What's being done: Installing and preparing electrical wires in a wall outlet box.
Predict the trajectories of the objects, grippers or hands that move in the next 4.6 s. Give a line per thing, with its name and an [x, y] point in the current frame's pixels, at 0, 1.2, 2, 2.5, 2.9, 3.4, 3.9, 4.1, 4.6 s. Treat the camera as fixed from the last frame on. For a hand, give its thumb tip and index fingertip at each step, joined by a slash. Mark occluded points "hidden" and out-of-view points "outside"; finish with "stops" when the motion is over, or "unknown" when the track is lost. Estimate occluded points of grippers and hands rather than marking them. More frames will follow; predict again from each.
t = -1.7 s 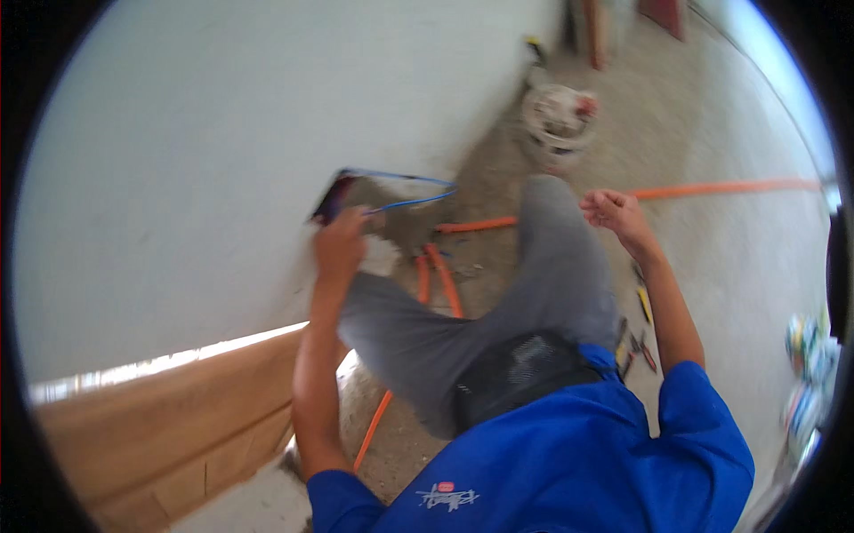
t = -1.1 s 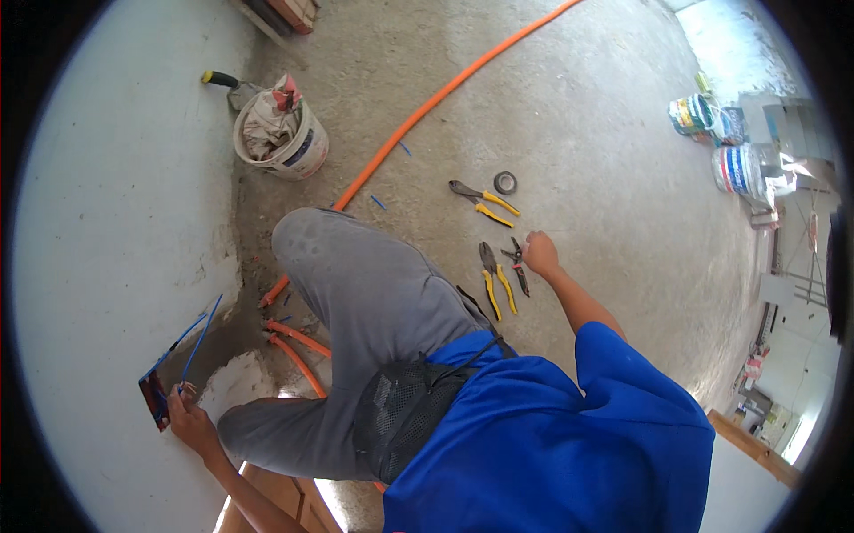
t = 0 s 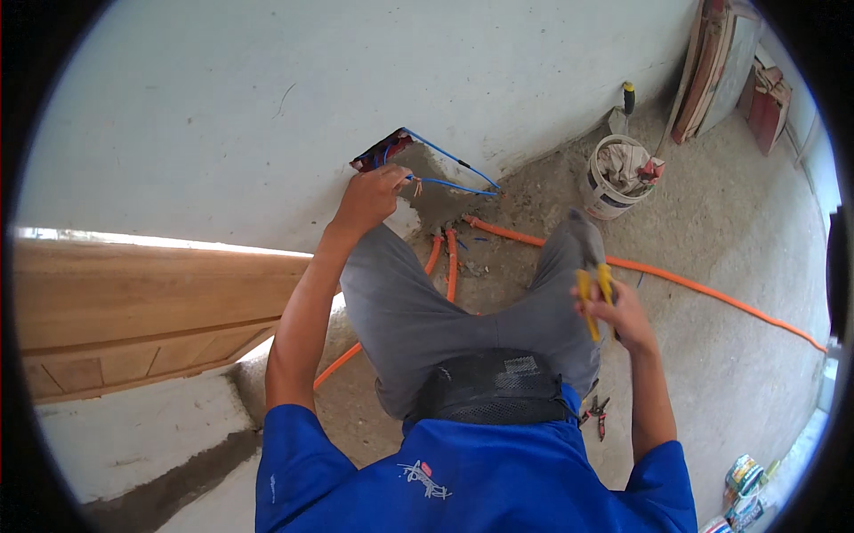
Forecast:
yellow-handled diagonal cutters: [591, 273] [465, 215] [462, 208] [462, 210] [472, 208] [464, 242] [648, 308] [656, 382] [623, 406]
blue insulated wire with stripped end: [454, 185] [458, 185] [455, 182] [454, 180] [458, 182] [469, 183] [447, 179] [438, 167] [440, 161]
left hand: [399, 182]/[409, 173] [407, 189]/[423, 177] [410, 188]/[423, 177] [410, 187]/[424, 176] [411, 188]/[426, 177] [408, 184]/[419, 173] [380, 175]/[384, 172] [373, 161]/[378, 154] [386, 172]/[380, 165]
right hand: [589, 309]/[592, 303] [507, 242]/[494, 218] [502, 227]/[497, 220] [498, 221]/[507, 216] [502, 223]/[510, 219] [495, 248]/[503, 261] [631, 325]/[643, 316] [638, 388]/[651, 390] [555, 401]/[562, 408]

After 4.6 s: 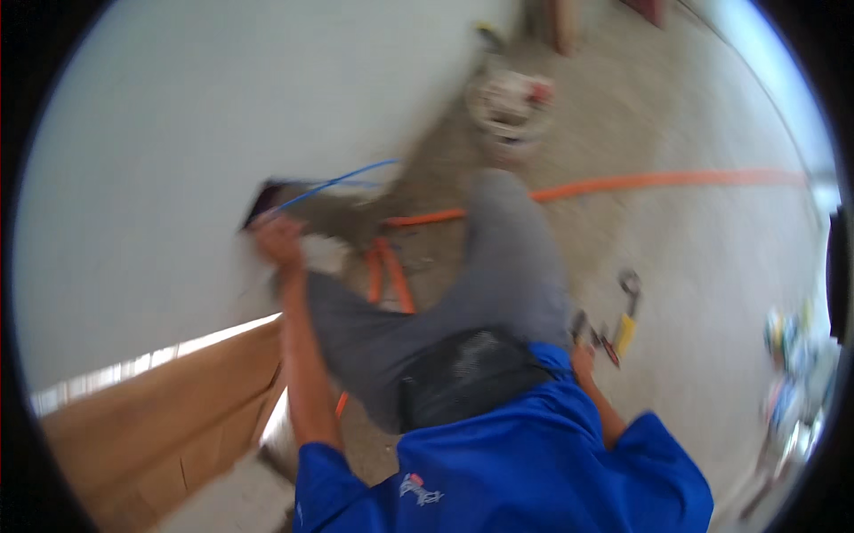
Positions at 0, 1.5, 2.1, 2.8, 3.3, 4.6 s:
large yellow and black lineman's pliers: [578, 338] [370, 61] [276, 161] [280, 153] [275, 163] [307, 138]
blue insulated wire with stripped end: [331, 183] [354, 154] [334, 149] [329, 149] [340, 159] [361, 180]
left hand: [287, 217]/[280, 214] [305, 202]/[298, 190] [300, 197]/[294, 188] [299, 194]/[297, 188] [299, 197]/[293, 187] [309, 203]/[303, 193]
right hand: [563, 348]/[573, 350] [444, 45]/[414, 36] [299, 103]/[258, 119] [296, 94]/[257, 117] [289, 103]/[251, 123] [344, 79]/[313, 87]

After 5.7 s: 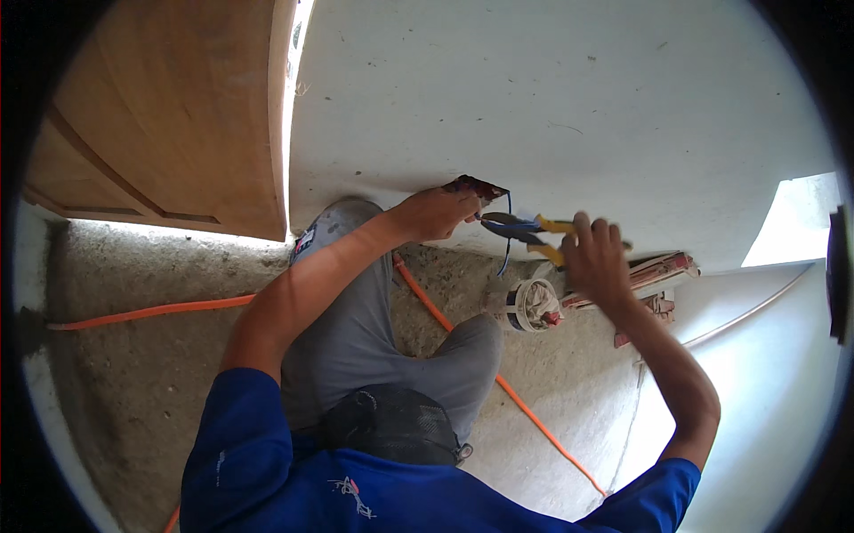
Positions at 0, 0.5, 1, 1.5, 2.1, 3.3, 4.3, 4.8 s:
large yellow and black lineman's pliers: [536, 235] [539, 265] [531, 267] [508, 275] [517, 267] [540, 241] [523, 245] [500, 298]
blue insulated wire with stripped end: [515, 224] [504, 274] [443, 189] [396, 191] [406, 177] [473, 225] [480, 196] [544, 226]
left hand: [460, 217]/[470, 213] [456, 221]/[466, 217] [454, 214]/[467, 210] [452, 202]/[449, 207] [450, 206]/[448, 210] [446, 220]/[462, 208] [453, 218]/[462, 208] [453, 220]/[458, 214]
right hand: [571, 250]/[574, 237] [561, 292]/[561, 269] [528, 299]/[537, 304] [501, 299]/[488, 307] [506, 288]/[491, 296] [571, 263]/[575, 244] [550, 271]/[556, 250] [500, 328]/[483, 327]

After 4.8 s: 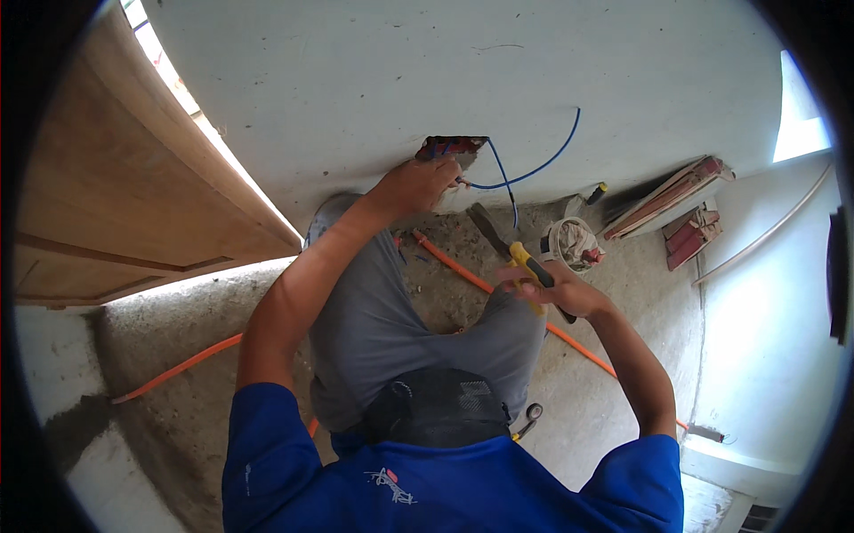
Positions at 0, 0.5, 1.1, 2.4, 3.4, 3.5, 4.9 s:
large yellow and black lineman's pliers: [515, 255] [538, 176] [530, 173] [524, 215] [471, 304] [470, 303] [534, 333]
blue insulated wire with stripped end: [544, 164] [547, 149] [547, 146] [541, 169] [493, 192] [493, 188] [464, 231]
left hand: [446, 185]/[449, 178] [440, 184]/[454, 175] [440, 185]/[455, 175] [446, 191]/[452, 178] [421, 189]/[430, 182] [422, 189]/[432, 181] [459, 232]/[469, 252]
right hand: [521, 287]/[506, 289] [572, 179]/[560, 156] [562, 160]/[543, 134] [540, 249]/[537, 221] [469, 319]/[448, 312] [470, 320]/[450, 314] [524, 345]/[519, 331]

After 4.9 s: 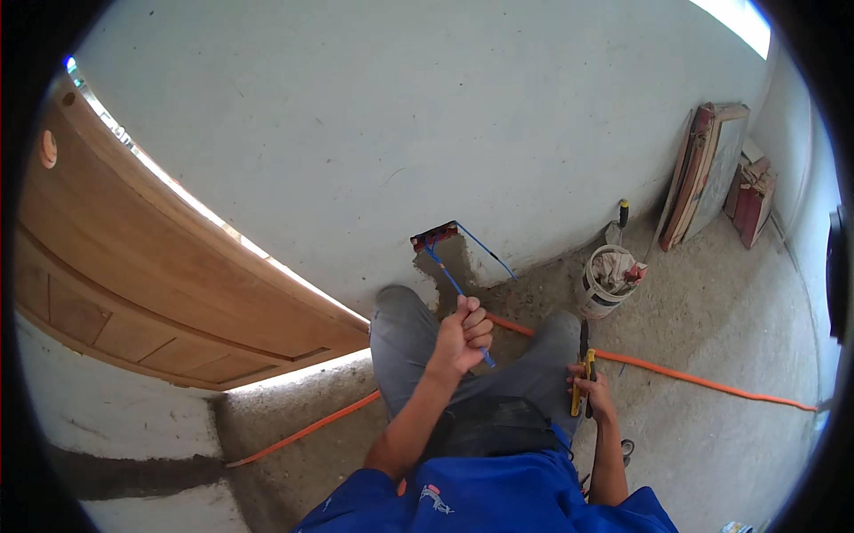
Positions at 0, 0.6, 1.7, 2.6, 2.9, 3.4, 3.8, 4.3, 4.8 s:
large yellow and black lineman's pliers: [586, 365] [603, 261] [477, 210] [515, 280] [536, 214] [492, 202] [481, 206] [484, 207] [497, 284]
blue insulated wire with stripped end: [459, 292] [503, 249] [510, 226] [512, 265] [519, 256] [521, 244] [522, 240] [522, 238] [521, 265]
left hand: [457, 294]/[467, 306] [442, 269]/[439, 250] [460, 252]/[455, 244] [464, 255]/[460, 251] [461, 251]/[457, 247] [461, 251]/[457, 246] [460, 250]/[455, 245] [462, 249]/[458, 245] [466, 254]/[460, 251]
right hand: [577, 379]/[572, 368] [623, 276]/[618, 262] [492, 183]/[463, 183] [531, 302]/[525, 298] [558, 220]/[550, 207] [511, 175]/[484, 180] [497, 168]/[464, 181] [497, 181]/[476, 178] [511, 316]/[514, 319]

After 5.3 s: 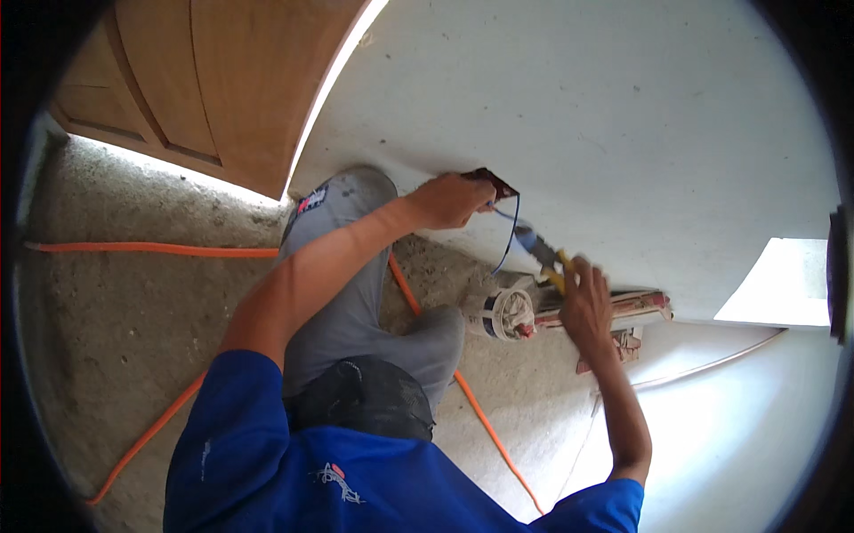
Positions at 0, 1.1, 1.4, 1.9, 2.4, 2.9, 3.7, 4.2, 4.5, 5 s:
large yellow and black lineman's pliers: [554, 264] [555, 205] [553, 222] [493, 278] [494, 301] [440, 267] [469, 234] [464, 235] [442, 245] [452, 254]
blue insulated wire with stripped end: [524, 236] [555, 212] [569, 209] [547, 229] [524, 248] [518, 272] [502, 259] [504, 263] [515, 249] [491, 258]
left hand: [480, 209]/[482, 203] [484, 205]/[482, 204] [481, 205]/[480, 204] [477, 208]/[470, 203] [475, 218]/[485, 206] [456, 214]/[458, 210] [455, 207]/[461, 210] [451, 208]/[462, 211] [448, 213]/[455, 207] [452, 212]/[456, 207]
right hand: [562, 288]/[566, 267] [586, 207]/[580, 184] [582, 232]/[586, 222] [514, 323]/[498, 325] [473, 322]/[479, 318] [428, 273]/[439, 255] [465, 236]/[485, 218] [459, 237]/[474, 218] [428, 249]/[436, 244] [435, 264]/[453, 254]

